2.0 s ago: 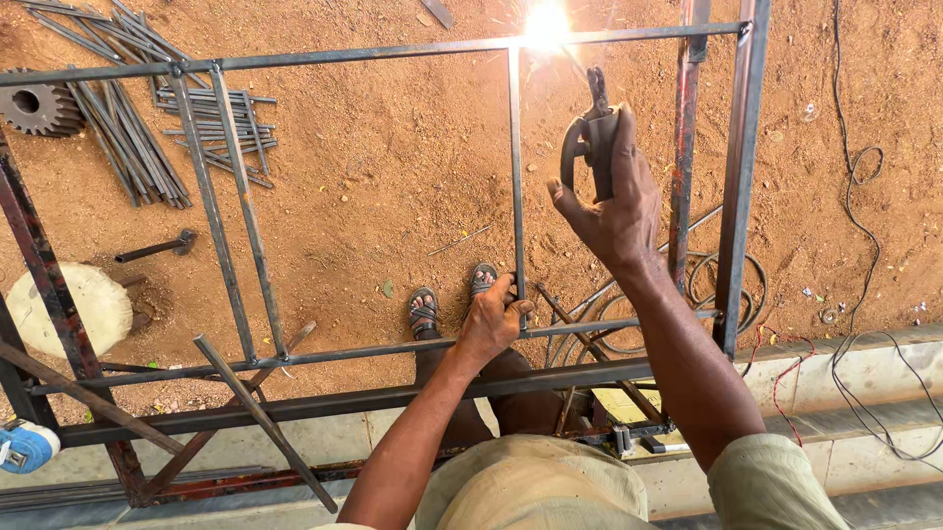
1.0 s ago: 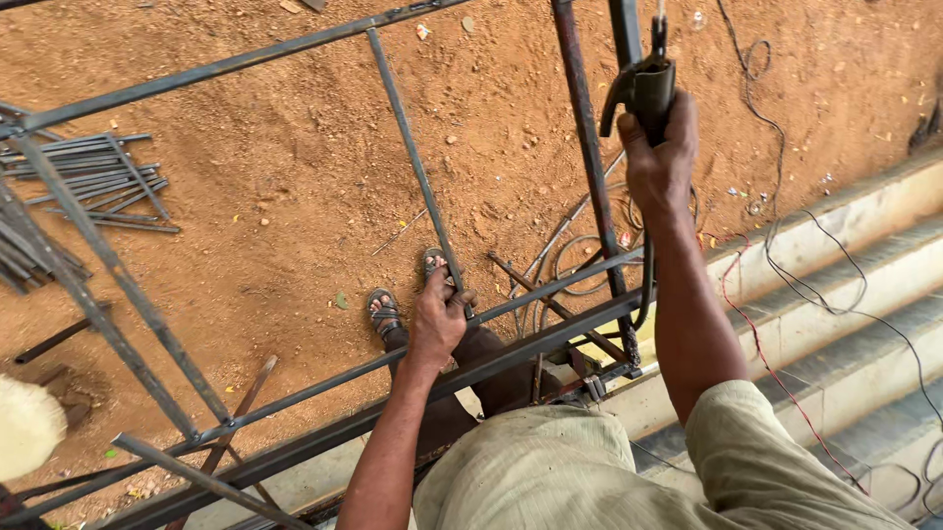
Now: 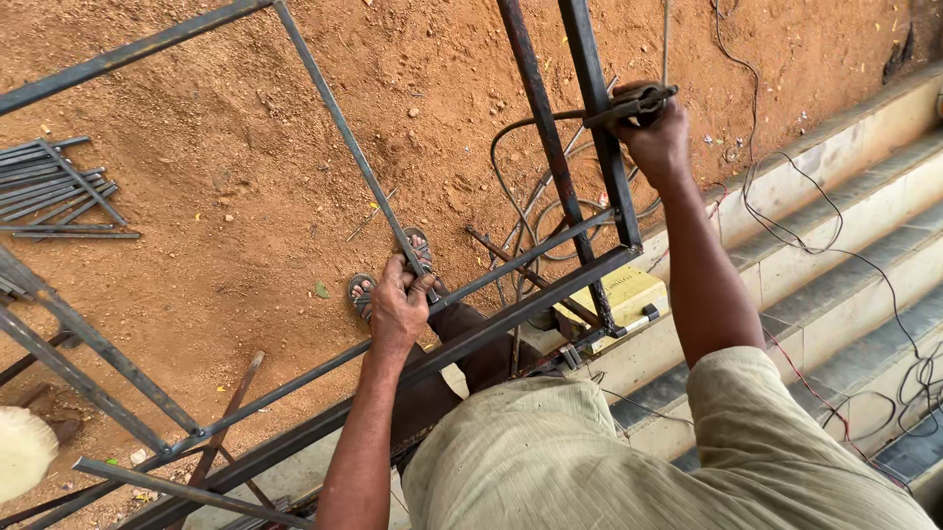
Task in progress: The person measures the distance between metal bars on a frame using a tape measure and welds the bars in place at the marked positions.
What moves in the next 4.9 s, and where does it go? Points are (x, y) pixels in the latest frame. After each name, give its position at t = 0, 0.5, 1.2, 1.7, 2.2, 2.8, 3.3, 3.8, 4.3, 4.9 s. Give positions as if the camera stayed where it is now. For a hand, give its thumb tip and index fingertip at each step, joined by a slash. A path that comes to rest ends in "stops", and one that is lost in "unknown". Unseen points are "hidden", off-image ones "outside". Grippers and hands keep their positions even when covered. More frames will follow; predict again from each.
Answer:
black welding electrode holder: (631, 106) (620, 101) (620, 101) (620, 101) (620, 101) (618, 108) (689, 41) (394, 84) (379, 86) (380, 102)
thin square steel bar: (354, 150) (366, 156) (376, 162) (372, 160) (373, 158) (353, 154) (368, 161) stops
right hand: (607, 122)/(617, 93) (627, 126)/(653, 97) (297, 18)/(307, 30) (296, 20)/(305, 28) (434, 90)/(440, 73) (579, 138)/(635, 100) (625, 76)/(717, 5) (398, 149)/(403, 23) (387, 149)/(383, 36) (395, 154)/(380, 54)

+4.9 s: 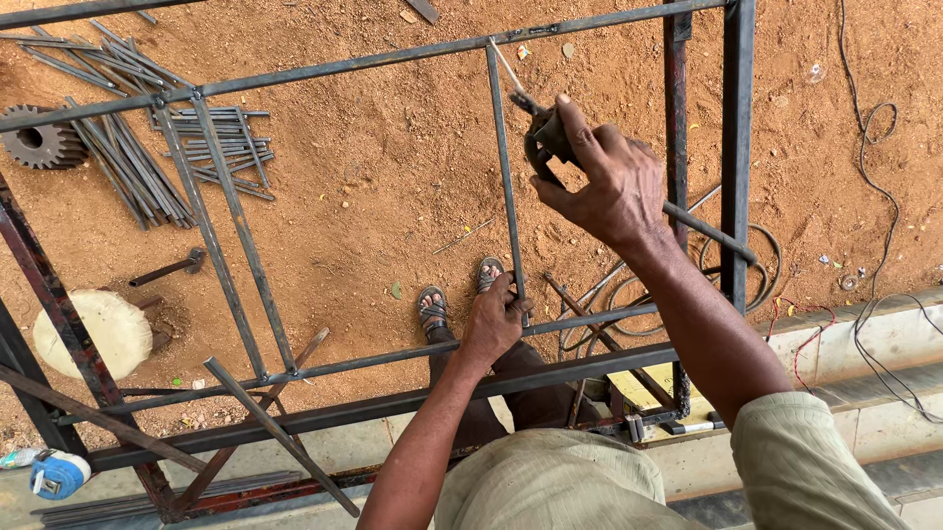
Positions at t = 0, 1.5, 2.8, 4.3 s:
black welding electrode holder: (554, 135) (559, 133) (738, 196) (871, 446)
thin square steel bar: (507, 184) (505, 183) (507, 159) (519, 185)
left hand: (522, 300)/(519, 280) (525, 295)/(519, 280) (529, 272)/(520, 260) (535, 264)/(532, 243)
right hand: (542, 182)/(568, 95) (542, 182)/(570, 97) (690, 219)/(776, 166) (831, 417)/(852, 421)

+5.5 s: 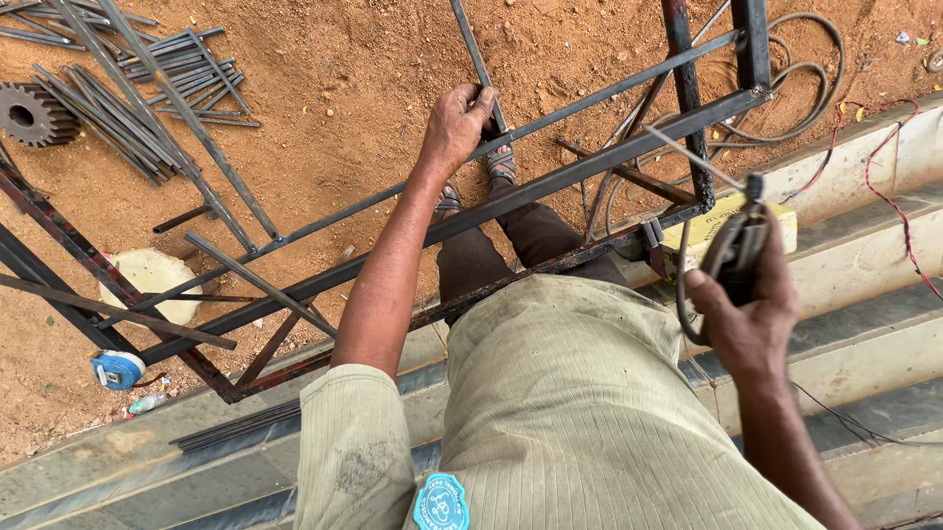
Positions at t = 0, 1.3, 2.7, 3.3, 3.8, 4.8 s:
black welding electrode holder: (734, 258) (576, 239) (576, 236) stops
left hand: (490, 88)/(489, 108) (459, 14)/(459, 31) stops
right hand: (690, 274)/(766, 210) (553, 277)/(593, 194) (554, 274)/(593, 195) (551, 274)/(588, 194) stops

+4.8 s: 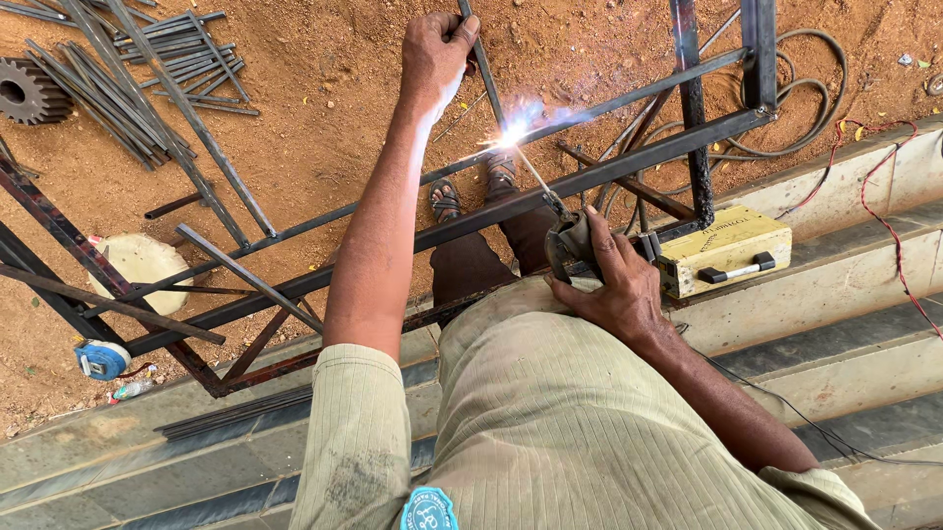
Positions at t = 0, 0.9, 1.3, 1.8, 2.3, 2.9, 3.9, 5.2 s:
black welding electrode holder: (575, 247) (575, 248) (574, 248) (576, 247) (579, 250) (580, 248) (575, 249) (611, 242)
right hand: (554, 284)/(593, 206) (554, 286)/(593, 206) (552, 284)/(593, 207) (554, 282)/(599, 210) (556, 285)/(598, 208) (555, 285)/(597, 208) (555, 285)/(594, 210) (582, 275)/(644, 202)

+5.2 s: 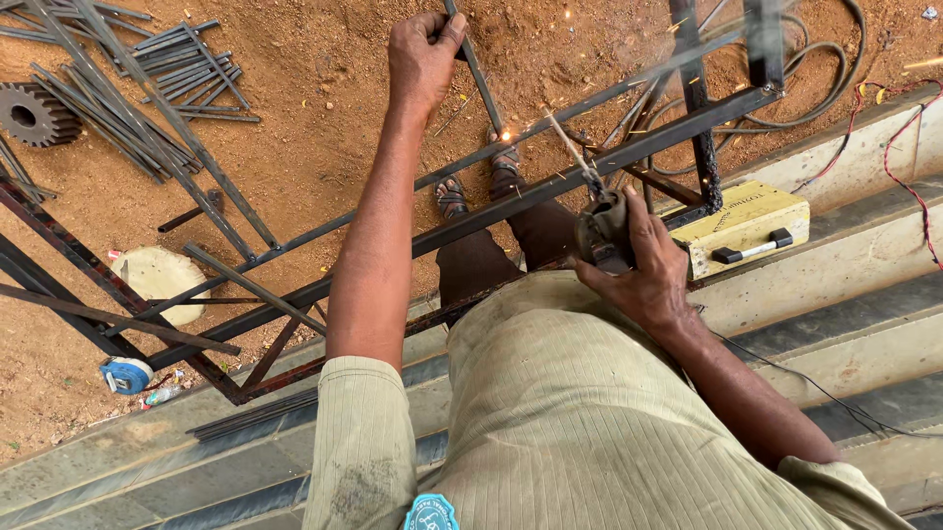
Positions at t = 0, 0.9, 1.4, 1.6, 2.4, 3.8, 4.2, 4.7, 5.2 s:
black welding electrode holder: (606, 233) (750, 219) (753, 217) (750, 216) (767, 210) hidden hidden hidden hidden
thin square steel bar: (454, 15) (451, 15) (453, 13) outside stops
blue tape measure: (127, 375) (127, 375) (127, 375) (127, 375) (127, 375) (127, 375) (127, 375) (137, 352) (288, 397)
left hand: (460, 25)/(461, 39) (455, 26)/(455, 39) (459, 30)/(459, 42) (472, 53)/(472, 56) (497, 77)/(520, 122) (364, 310)/(337, 316) (264, 320)/(220, 334) (189, 318)/(118, 326) (329, 346)/(295, 318)
right hand: (579, 267)/(637, 189) (708, 206)/(761, 202) (719, 202)/(744, 206) (718, 201)/(744, 205) (716, 244)/(753, 239) (642, 283)/(643, 272) (651, 243)/(639, 236) (628, 253)/(624, 252) (524, 267)/(507, 265)

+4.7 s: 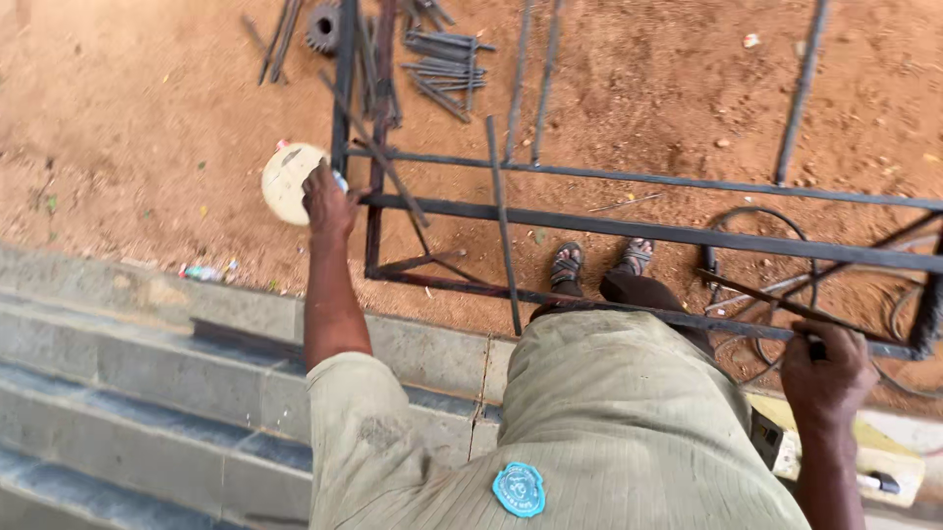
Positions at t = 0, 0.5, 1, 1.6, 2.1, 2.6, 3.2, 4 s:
blue tape measure: (334, 183) (538, 250) (690, 309) (704, 287) (778, 259) (697, 192) (649, 140) (647, 139)
left hand: (369, 188)/(319, 159) (538, 251)/(533, 211) (667, 316)/(675, 262) (680, 299)/(668, 263) (739, 295)/(726, 229) (677, 216)/(666, 186) (637, 157)/(626, 149) (640, 157)/(629, 150)
right hand: (807, 337)/(803, 333) (742, 282)/(718, 276) (730, 292)/(716, 277) outside outside (857, 186)/(853, 187) (922, 164)/(900, 161) (941, 161)/(922, 159)

